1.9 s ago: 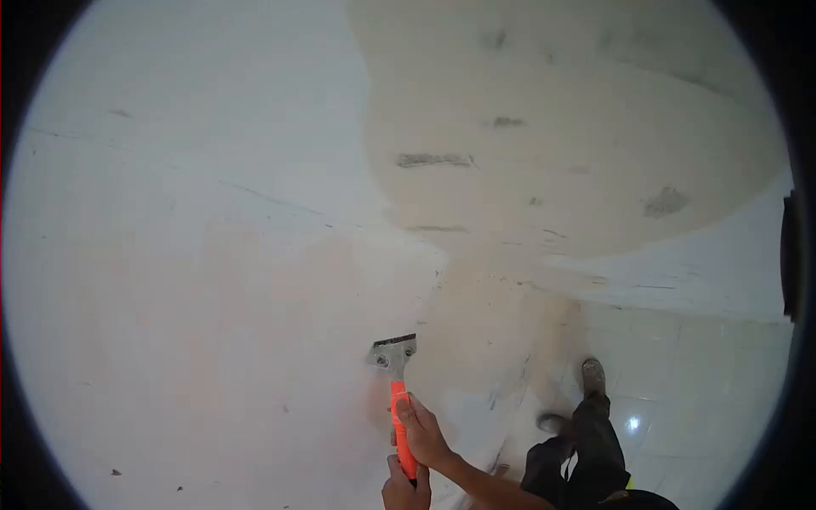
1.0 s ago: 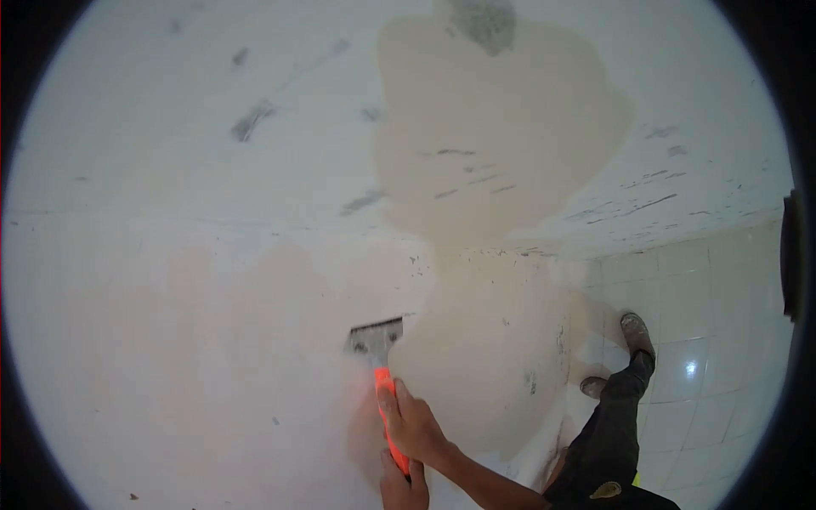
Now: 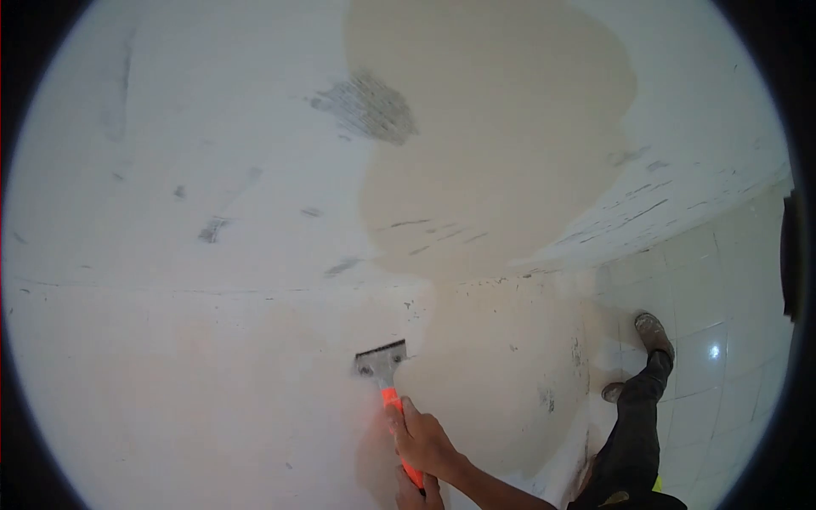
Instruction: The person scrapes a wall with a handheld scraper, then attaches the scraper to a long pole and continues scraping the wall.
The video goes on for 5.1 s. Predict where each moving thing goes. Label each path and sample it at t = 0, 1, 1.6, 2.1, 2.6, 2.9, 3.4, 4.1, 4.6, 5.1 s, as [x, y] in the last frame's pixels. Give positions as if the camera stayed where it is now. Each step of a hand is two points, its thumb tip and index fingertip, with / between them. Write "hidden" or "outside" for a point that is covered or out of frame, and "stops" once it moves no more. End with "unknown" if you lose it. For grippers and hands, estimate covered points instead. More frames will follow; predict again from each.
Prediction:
long scraper with orange and black handle: [402, 442] [394, 415] [391, 411] [388, 416] [386, 402] [392, 409] [395, 468] [387, 449] [353, 431] [348, 464]
left hand: [428, 471]/[410, 462] [418, 452]/[408, 448] [414, 452]/[393, 439] [410, 444]/[399, 437] [408, 442]/[397, 432] [416, 445]/[410, 439] [421, 497]/[417, 493] [415, 480]/[407, 473] [375, 464]/[373, 458] [380, 498]/[378, 492]
right hand: [392, 408]/[400, 417] [385, 385]/[393, 397] [379, 381]/[388, 393] [377, 384]/[388, 395] [377, 367]/[387, 379] [380, 373]/[391, 386] [381, 442]/[391, 446] [375, 419]/[387, 426] [339, 394]/[353, 406] [326, 430]/[343, 437]

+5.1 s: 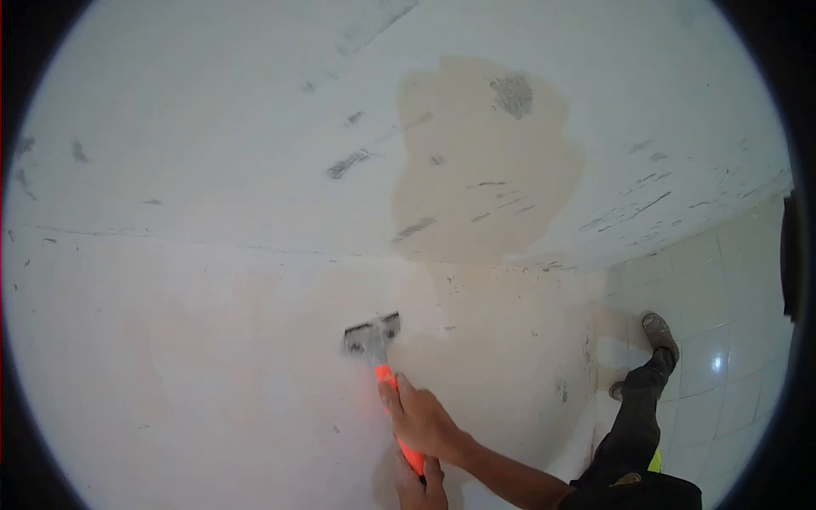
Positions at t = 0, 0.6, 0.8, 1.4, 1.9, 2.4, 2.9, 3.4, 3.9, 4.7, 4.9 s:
long scraper with orange and black handle: [399, 425] [456, 423] [509, 452] [570, 465] [592, 448] [607, 389] [598, 423] [549, 461] [556, 436] [559, 449] [559, 456]
brown stool topped with plastic wrap: hidden hidden hidden [564, 479] [564, 479] [564, 479] [564, 479] [564, 479] [558, 485] [572, 507] outside
left hand: [430, 458]/[424, 456] [473, 451]/[462, 448] [524, 475]/[513, 471] [576, 482]/[571, 475] [596, 461]/[593, 454] [591, 417]/[588, 412] [573, 451]/[579, 442] [554, 463]/[564, 451] [530, 472]/[520, 471] [562, 498]/[554, 496] [573, 509]/[565, 506]
right hand: [384, 387]/[395, 398] [448, 383]/[445, 395] [508, 417]/[509, 427] [767, 307]/[766, 286] [701, 331]/[701, 320] [623, 399]/[621, 395] [628, 417]/[619, 413] [538, 468]/[542, 464] [554, 437]/[556, 434] [556, 451]/[561, 446] [556, 457]/[561, 453]

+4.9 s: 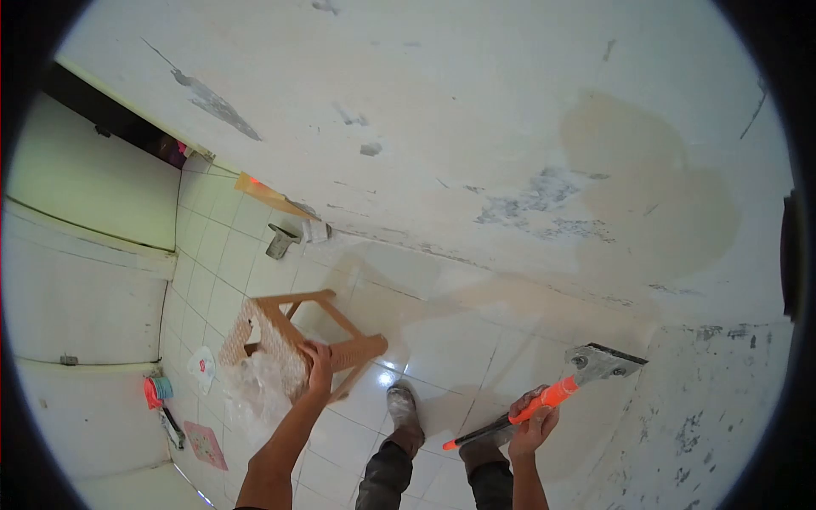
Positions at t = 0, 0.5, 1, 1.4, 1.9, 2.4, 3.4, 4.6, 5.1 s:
long scraper with orange and black handle: [538, 403] [494, 384] [514, 349] [494, 312] [455, 299] [479, 291] [481, 266] [475, 262] [471, 267]
brown stool topped with plastic wrap: [296, 354] [277, 382] [284, 413] [284, 413] hidden hidden hidden hidden hidden
left hand: [321, 363]/[324, 344] [304, 415]/[309, 402] [318, 441]/[316, 431] [342, 401]/[339, 399] [454, 291]/[469, 281] [496, 290]/[490, 292] [494, 267]/[491, 272] [490, 264]/[485, 270] [487, 268]/[483, 273]
right hand: [550, 406]/[536, 395] [504, 389]/[493, 373] [523, 349]/[513, 336] [496, 315]/[493, 299] [457, 300]/[454, 274] [469, 310]/[462, 292] [456, 297]/[445, 298] [447, 292]/[437, 293] [444, 294]/[435, 296]

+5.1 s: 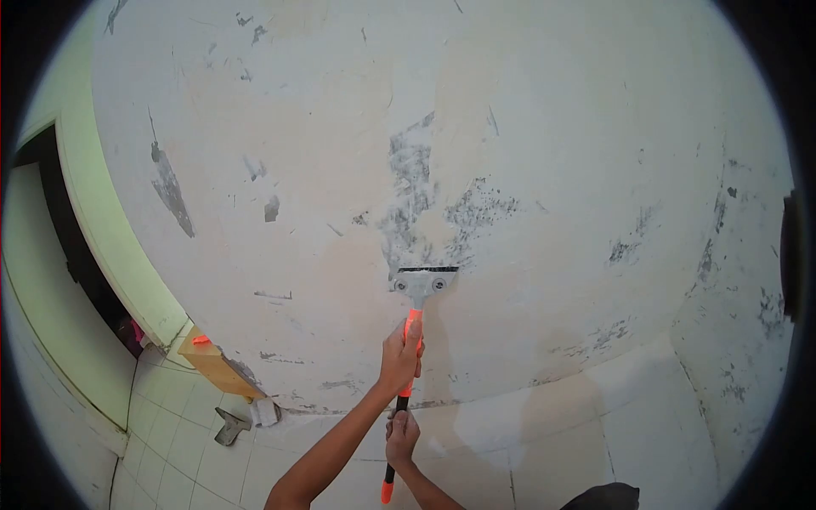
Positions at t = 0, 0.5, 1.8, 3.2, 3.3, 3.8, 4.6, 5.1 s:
long scraper with orange and black handle: [411, 351] [422, 338] [428, 328] [424, 325] [424, 327] [423, 311] [436, 306] [435, 302]
left hand: [415, 318]/[421, 339] [428, 304]/[431, 327] [437, 292]/[440, 319] [431, 282]/[435, 310] [432, 283]/[436, 311] [430, 269]/[434, 300] [440, 277]/[444, 300] [450, 286]/[440, 303]
right hand: [400, 410]/[391, 417] [413, 401]/[400, 410] [419, 396]/[406, 404] [415, 393]/[403, 401] [416, 394]/[404, 402] [414, 387]/[403, 396] [426, 383]/[413, 392] [423, 379]/[413, 386]

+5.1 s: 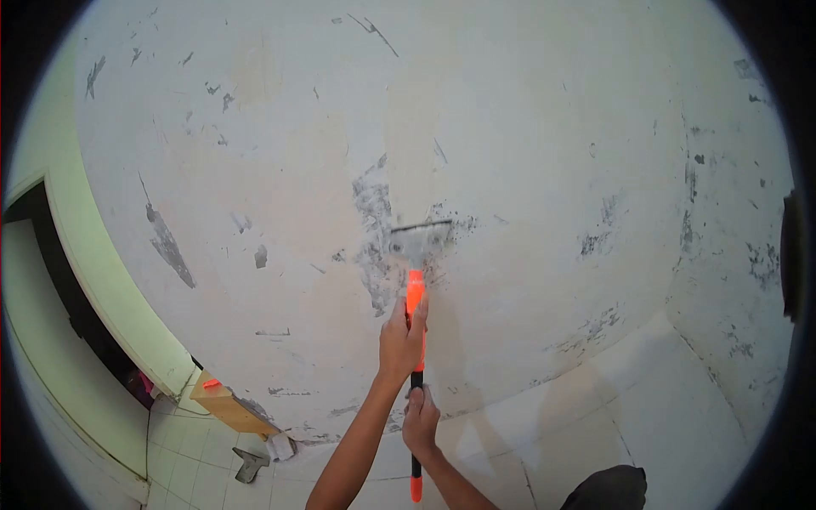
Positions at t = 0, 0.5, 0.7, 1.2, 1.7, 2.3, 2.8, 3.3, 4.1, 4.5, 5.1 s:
long scraper with orange and black handle: [416, 320] [418, 325] [416, 314] [417, 318] [420, 303] [416, 298] [412, 315] [409, 281] [414, 286] [419, 303] [420, 277]
left hand: [424, 304]/[419, 320] [424, 308]/[416, 321] [420, 305]/[411, 306] [421, 312]/[410, 312] [427, 314]/[413, 316] [427, 312]/[412, 315] [422, 310]/[407, 312] [419, 304]/[404, 302] [422, 307]/[416, 311] [428, 323]/[423, 326] [419, 300]/[423, 304]
right hand: [416, 391]/[409, 399] [419, 392]/[411, 401] [417, 388]/[409, 397] [418, 388]/[410, 398] [420, 384]/[413, 394] [420, 378]/[413, 387] [416, 385]/[410, 395] [412, 363]/[400, 375] [420, 388]/[409, 398] [417, 458]/[424, 473] [414, 455]/[419, 465]

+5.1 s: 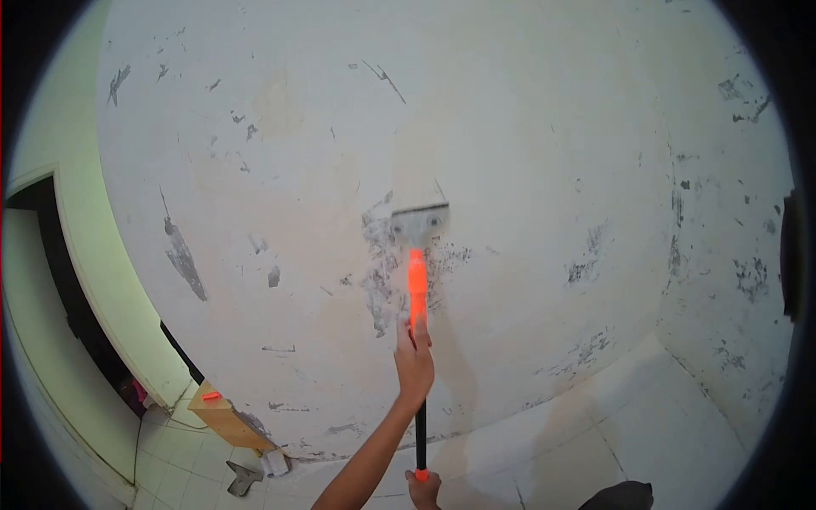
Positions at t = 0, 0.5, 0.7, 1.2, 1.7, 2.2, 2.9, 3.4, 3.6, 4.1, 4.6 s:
long scraper with orange and black handle: [418, 302] [416, 305] [412, 304] [412, 308] [414, 307] [405, 315] [406, 281] [404, 312] [401, 311] [400, 280] [404, 308]
left hand: [418, 320]/[421, 325] [417, 324]/[418, 328] [416, 324]/[416, 329] [415, 322]/[416, 328] [417, 321]/[419, 329] [410, 327]/[411, 333] [414, 296]/[414, 308] [415, 332]/[415, 339] [411, 326]/[410, 335] [411, 298]/[415, 308] [413, 325]/[413, 332]
right hand: [409, 469]/[413, 479] [410, 473]/[416, 486] [407, 477]/[414, 490] [407, 475]/[411, 487] [400, 479]/[406, 487] [403, 478]/[408, 490] [390, 472]/[396, 484] [398, 487]/[401, 498] [386, 485]/[391, 498] [396, 470]/[404, 479] [401, 482]/[408, 497]

